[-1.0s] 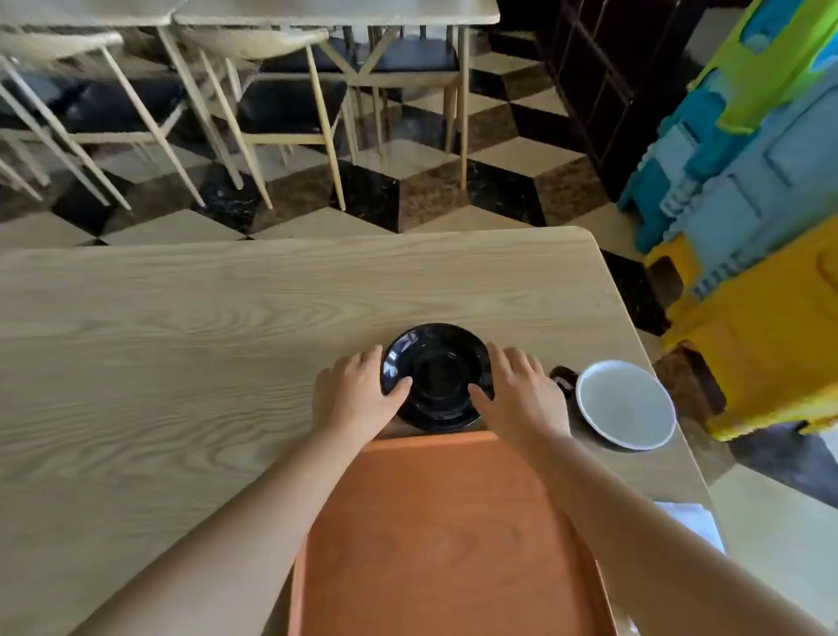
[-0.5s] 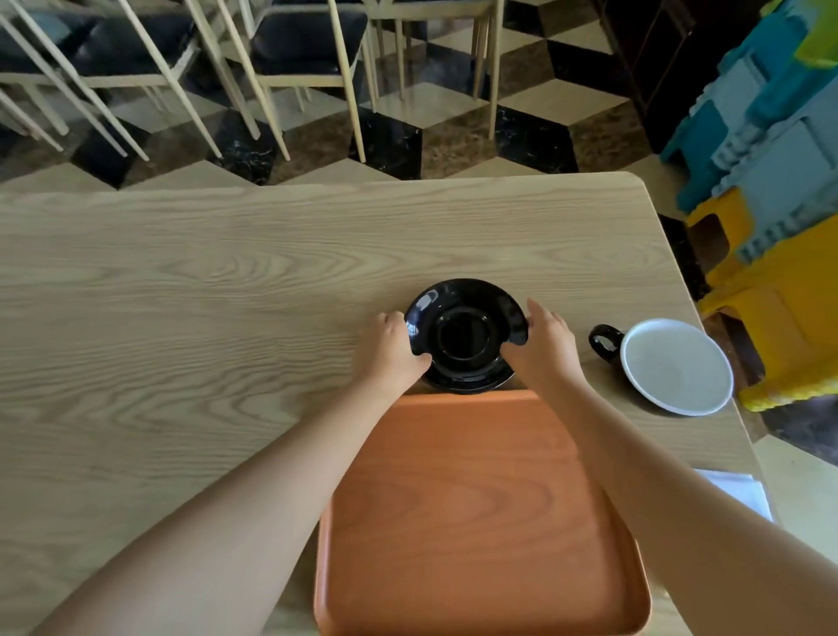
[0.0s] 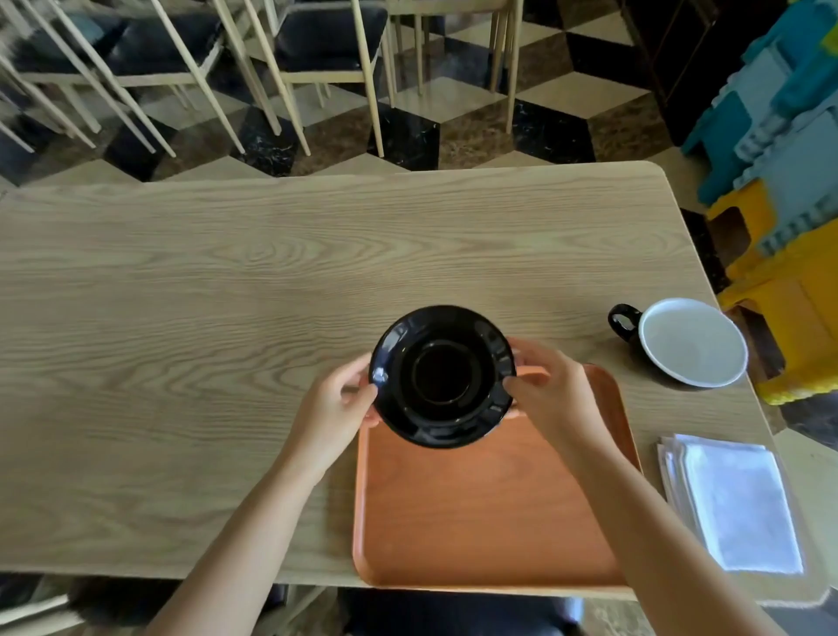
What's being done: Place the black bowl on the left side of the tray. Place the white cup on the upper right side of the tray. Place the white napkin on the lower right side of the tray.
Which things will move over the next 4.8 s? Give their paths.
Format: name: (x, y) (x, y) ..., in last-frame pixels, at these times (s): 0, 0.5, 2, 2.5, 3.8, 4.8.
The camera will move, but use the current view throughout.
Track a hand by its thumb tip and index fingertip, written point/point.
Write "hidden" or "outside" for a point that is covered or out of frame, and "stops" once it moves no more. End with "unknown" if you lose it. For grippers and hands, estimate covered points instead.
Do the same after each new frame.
black shallow bowl (saucer): (443, 376) (423, 430) (421, 420) stops
white cup with black handle: (690, 344) (690, 344) (690, 344) (672, 341) (591, 388) (590, 389)
folded white napkin: (733, 504) (733, 504) (733, 504) (733, 504) (733, 504) (756, 516)
left hand: (370, 385)/(377, 349) (358, 436)/(359, 397) (633, 369)/(658, 316) (612, 377)/(619, 329) (548, 432)/(540, 382) (704, 585)/(698, 544)
right hand: (509, 382)/(494, 342) (494, 440)/(464, 401) (689, 395)/(711, 347) (677, 400)/(700, 366) (625, 452)/(623, 407) (786, 532)/(762, 490)

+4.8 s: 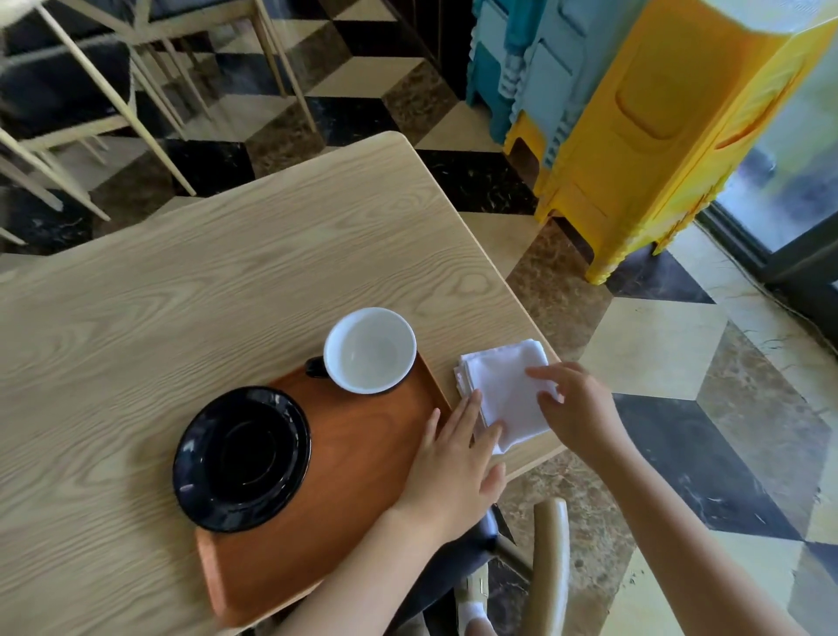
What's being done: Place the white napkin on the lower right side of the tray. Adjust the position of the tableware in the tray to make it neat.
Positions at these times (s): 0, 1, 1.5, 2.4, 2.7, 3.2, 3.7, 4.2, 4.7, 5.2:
black shallow bowl (saucer): (242, 458) (242, 458) (242, 458) (242, 458) (233, 474) (234, 503) (215, 504) stops
white cup with black handle: (369, 350) (369, 350) (369, 350) (369, 350) (369, 350) (369, 350) (369, 350) (371, 351) (351, 371) (337, 380)
folded white napkin: (509, 393) (408, 454) (408, 457) stops
left hand: (500, 464)/(499, 432) (406, 505)/(385, 444) (399, 511)/(386, 459) (253, 566)/(245, 521) (252, 587)/(244, 536) (257, 620)/(252, 559) (273, 490)/(265, 447) (347, 371)/(324, 341) (312, 396)/(304, 370) (299, 414)/(282, 384)
right hand: (547, 392)/(527, 368) (451, 460)/(429, 416) (429, 477)/(425, 432) (326, 517)/(302, 481) (322, 519)/(300, 489) (320, 551)/(308, 515) (348, 442)/(338, 411) (404, 356)/(403, 319) (393, 364)/(377, 326) (398, 375)/(386, 344)

